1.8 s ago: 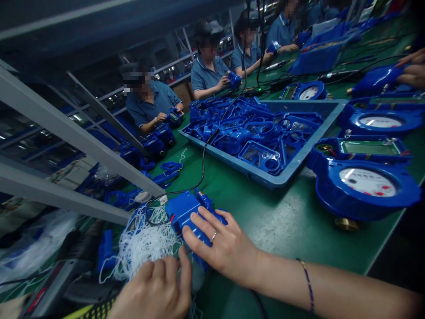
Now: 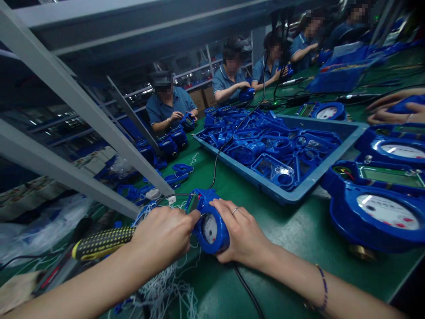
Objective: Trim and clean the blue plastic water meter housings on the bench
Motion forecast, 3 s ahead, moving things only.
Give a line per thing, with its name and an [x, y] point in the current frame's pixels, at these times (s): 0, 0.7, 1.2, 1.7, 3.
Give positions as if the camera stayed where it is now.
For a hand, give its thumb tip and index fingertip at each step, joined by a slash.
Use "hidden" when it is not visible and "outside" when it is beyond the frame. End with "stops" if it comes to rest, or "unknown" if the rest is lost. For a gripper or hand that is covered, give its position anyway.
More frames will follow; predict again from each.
yellow and black screwdriver: [110, 241] [114, 239] [108, 249] [105, 250] [85, 262]
left hand: [180, 226]/[193, 223] [182, 225]/[193, 225] [178, 226]/[188, 227] [179, 229]/[191, 223] [173, 239]/[185, 230]

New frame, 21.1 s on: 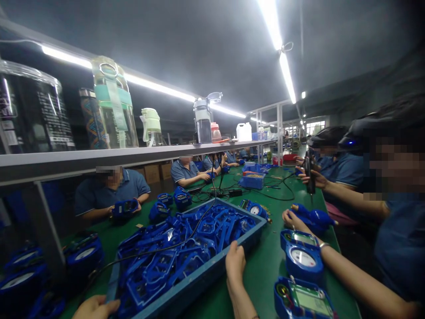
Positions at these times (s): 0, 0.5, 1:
blue tray of plastic frames: [185, 252] [188, 249] [200, 238]

